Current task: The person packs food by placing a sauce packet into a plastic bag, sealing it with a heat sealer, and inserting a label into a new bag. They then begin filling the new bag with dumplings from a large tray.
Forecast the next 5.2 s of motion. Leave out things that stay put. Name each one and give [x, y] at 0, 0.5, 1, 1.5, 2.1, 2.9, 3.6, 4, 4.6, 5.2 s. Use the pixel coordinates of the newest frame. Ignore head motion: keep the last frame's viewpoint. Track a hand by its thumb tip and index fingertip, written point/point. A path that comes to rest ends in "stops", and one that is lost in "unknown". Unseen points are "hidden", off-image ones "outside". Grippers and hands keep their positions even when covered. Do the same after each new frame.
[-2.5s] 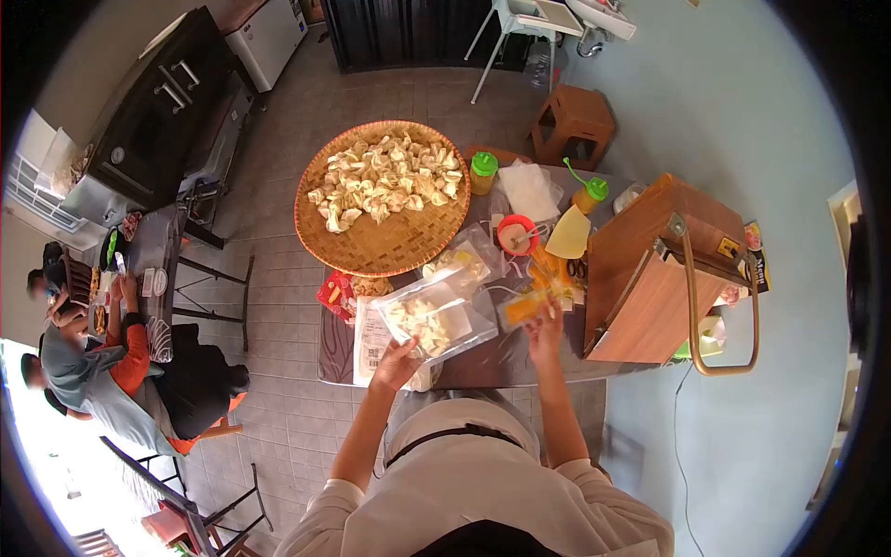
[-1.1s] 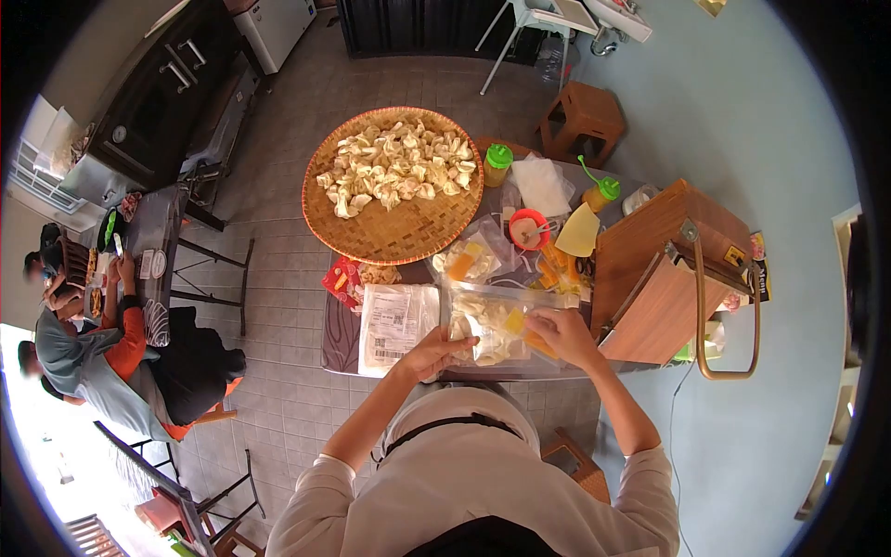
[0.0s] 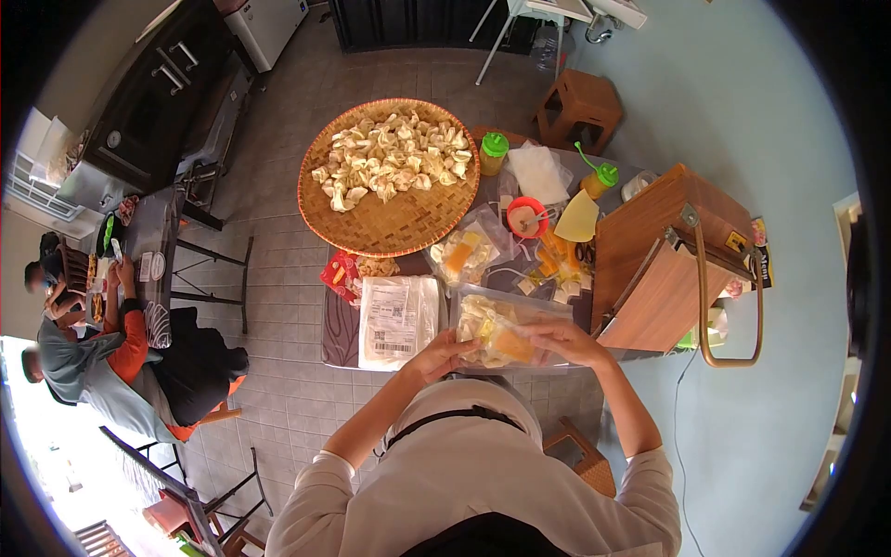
clear plastic bag of dumplings: [507, 331] [507, 335] [509, 341] [508, 334] [495, 293] [572, 313] [625, 398] [644, 441] [627, 438] [637, 430]
orange sauce packet: [511, 345] [516, 349] [510, 356] [508, 351] [501, 314] [592, 336] [634, 411] [637, 458] [629, 453] [636, 445]
small yellow oil packet: [487, 327] hidden hidden hidden hidden [550, 356] [615, 435] hidden hidden hidden
left hand: [479, 343]/[484, 328] [486, 346]/[489, 334] [487, 353]/[490, 341] [484, 350]/[487, 335] [472, 323]/[472, 303] [525, 337]/[525, 307] [606, 428]/[605, 393] [600, 461]/[609, 428] [605, 458]/[605, 439] [615, 450]/[613, 426]
right hand: [532, 342]/[518, 328] [521, 345]/[514, 331] [515, 349]/[503, 337] [531, 351]/[520, 341] [576, 312]/[570, 290] [619, 320]/[610, 312] [667, 390]/[649, 380] [705, 430]/[704, 415] [654, 433]/[653, 426] [665, 445]/[667, 428]

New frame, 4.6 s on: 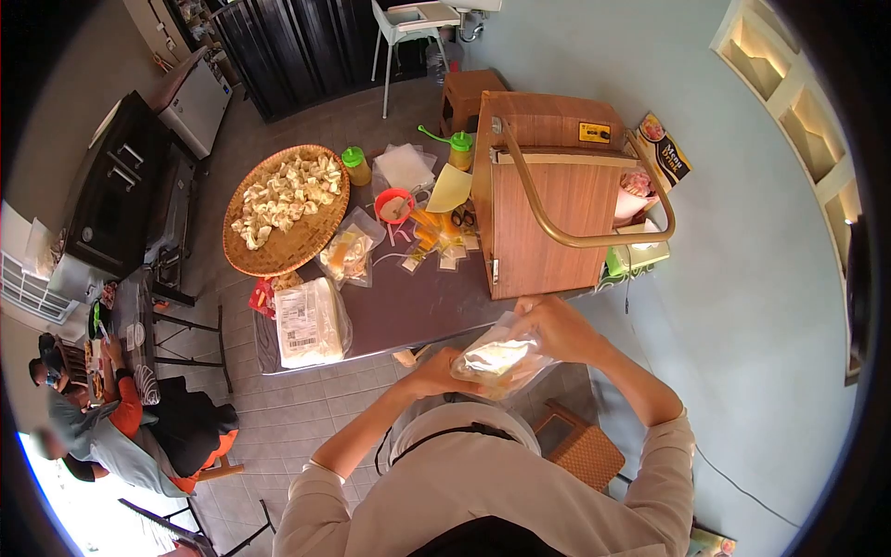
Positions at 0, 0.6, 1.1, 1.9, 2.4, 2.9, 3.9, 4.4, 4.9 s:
clear plastic bag of dumplings: [498, 358] [510, 347] [509, 343] [515, 333] [506, 316] [484, 303] [479, 315] [485, 321] [490, 321]
orange sauce packet: [510, 376] [517, 365] [513, 364] [516, 357] [527, 334] [502, 320] [489, 329] [502, 325] [501, 331]
left hand: [484, 388]/[486, 370] [493, 377]/[495, 355] [490, 372]/[494, 349] [496, 354]/[500, 340] [489, 340]/[495, 329] [484, 342]/[480, 302] [469, 342]/[466, 308] [471, 335]/[468, 304] [479, 350]/[475, 322]
right hand: [525, 342]/[516, 333] [545, 352]/[546, 334] [538, 341]/[540, 333] [551, 343]/[549, 330] [555, 294]/[536, 277] [512, 341]/[509, 312] [552, 320]/[546, 305] [516, 322]/[522, 312] [518, 306]/[518, 306]

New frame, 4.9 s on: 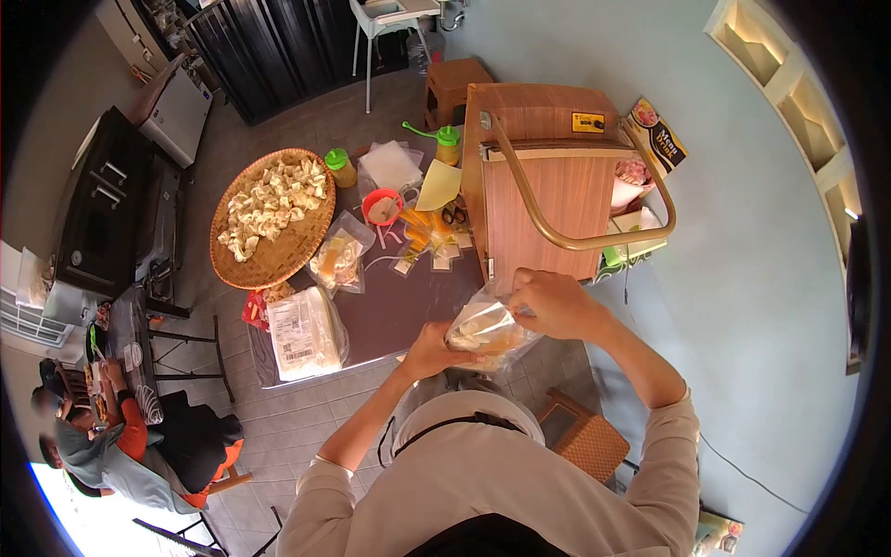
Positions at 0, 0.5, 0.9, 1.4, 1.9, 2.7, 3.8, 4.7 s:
clear plastic bag of dumplings: [489, 330] [486, 314] [492, 305] [506, 309] [543, 309] [583, 317] [561, 322] [558, 318]
orange sauce packet: [501, 340] [496, 321] [508, 316] [516, 327] [553, 316] [592, 332] [566, 335] [560, 339]
small yellow oil packet: hidden [483, 352] [487, 338] [498, 347] [539, 340] [569, 341] [551, 342] [617, 268]
left hand: [479, 359]/[473, 329] [474, 332]/[468, 319] [481, 321]/[479, 295] [493, 315]/[497, 302] [530, 313]/[527, 306] [582, 321]/[572, 306] [565, 318]/[558, 308] [550, 319]/[546, 306]
right hand: [518, 316]/[518, 315] [504, 315]/[500, 291] [521, 295]/[511, 291] [535, 289]/[528, 284] [589, 276]/[567, 282] [616, 316]/[610, 306] [586, 327]/[580, 313] [625, 268]/[619, 252]

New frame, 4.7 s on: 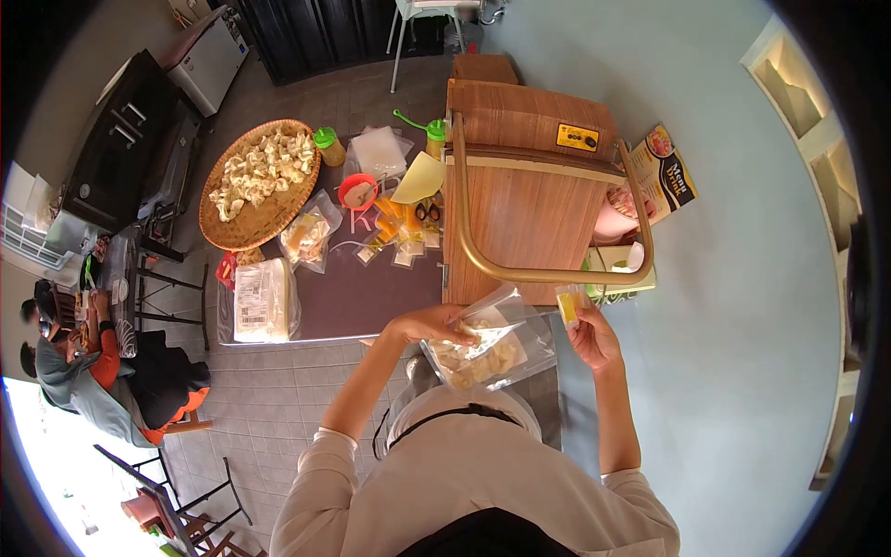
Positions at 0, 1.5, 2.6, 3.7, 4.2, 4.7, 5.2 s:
clear plastic bag of dumplings: [487, 345] [490, 353] [489, 364] stops
orange sauce packet: [484, 368] [569, 335] [511, 362] [493, 376] [481, 376] stops
small yellow oil packet: [569, 306] [592, 366] [538, 373] [507, 384] [503, 383] [505, 385] [498, 387]
left hand: [475, 345]/[481, 328] [487, 355]/[495, 342] [501, 350]/[499, 354] [499, 354]/[497, 358] [498, 354]/[497, 359] [501, 344]/[499, 354] [500, 344]/[494, 354]
right hand: [577, 309]/[578, 289] [578, 347]/[571, 321] [540, 366]/[519, 349] [512, 383]/[495, 360] [504, 389]/[482, 357] [499, 385]/[477, 356] [513, 380]/[494, 374]

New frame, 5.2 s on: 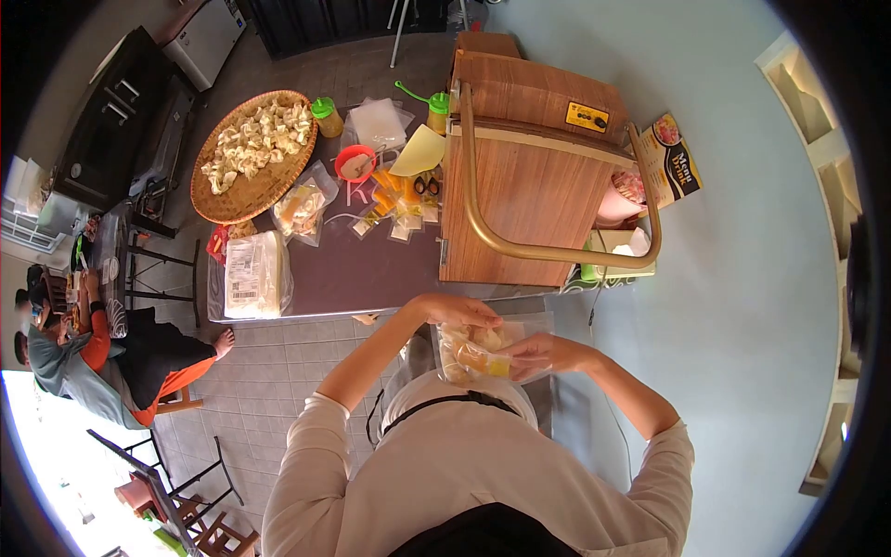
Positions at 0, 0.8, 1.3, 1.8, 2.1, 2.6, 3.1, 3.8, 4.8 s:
clear plastic bag of dumplings: [490, 350] [488, 304] [486, 301] [494, 278] [502, 249] [517, 197] [519, 186] [523, 188] [528, 177]
orange sauce packet: [475, 358] [472, 328] [477, 328] [483, 307] [499, 282] [514, 227] [516, 210] [518, 208] [523, 200]
small yellow oil packet: [498, 368] [491, 312] [489, 301] [498, 281] [505, 252] [525, 199] [526, 182] [530, 180] [533, 175]
heat sealer's gold lever handle: [562, 255] [562, 255] [562, 255] [562, 255] [562, 255] [602, 39] [601, 49] [598, 84] [580, 213]
left hand: [502, 323]/[494, 333] [477, 326]/[478, 297] [479, 307]/[477, 305] [479, 289]/[478, 288] [492, 267]/[489, 263] [510, 206]/[505, 195] [509, 189]/[505, 181] [512, 190]/[508, 188] [517, 179]/[512, 175]
right hand: [514, 361]/[494, 354] [522, 309]/[520, 285] [525, 280]/[508, 285] [540, 268]/[534, 260] [628, 245]/[671, 255] [693, 75]/[687, 47] [696, 88]/[680, 57] [672, 92]/[678, 94] [641, 202]/[659, 206]

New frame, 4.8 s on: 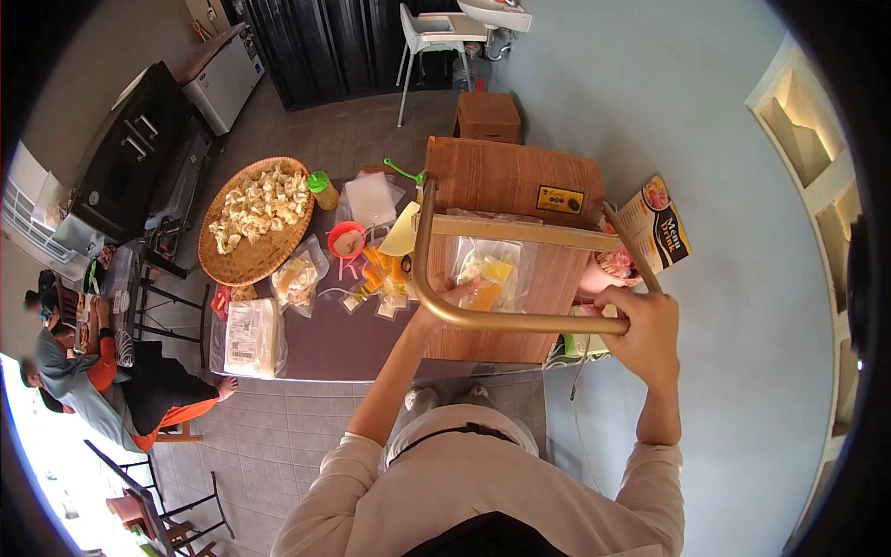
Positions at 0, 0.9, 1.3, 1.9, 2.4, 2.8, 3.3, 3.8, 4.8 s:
heat sealer's gold lever handle: [526, 322] [543, 188] [542, 192] [540, 216] [533, 252] [525, 322] [515, 353] [514, 357] [512, 359]
right hand: [589, 310]/[610, 312] [619, 189]/[651, 206] [620, 194]/[651, 209] [616, 215]/[647, 226] [616, 255]/[638, 253] [598, 325]/[613, 319] [578, 350]/[589, 346] [571, 353]/[581, 353] [568, 355]/[577, 354]

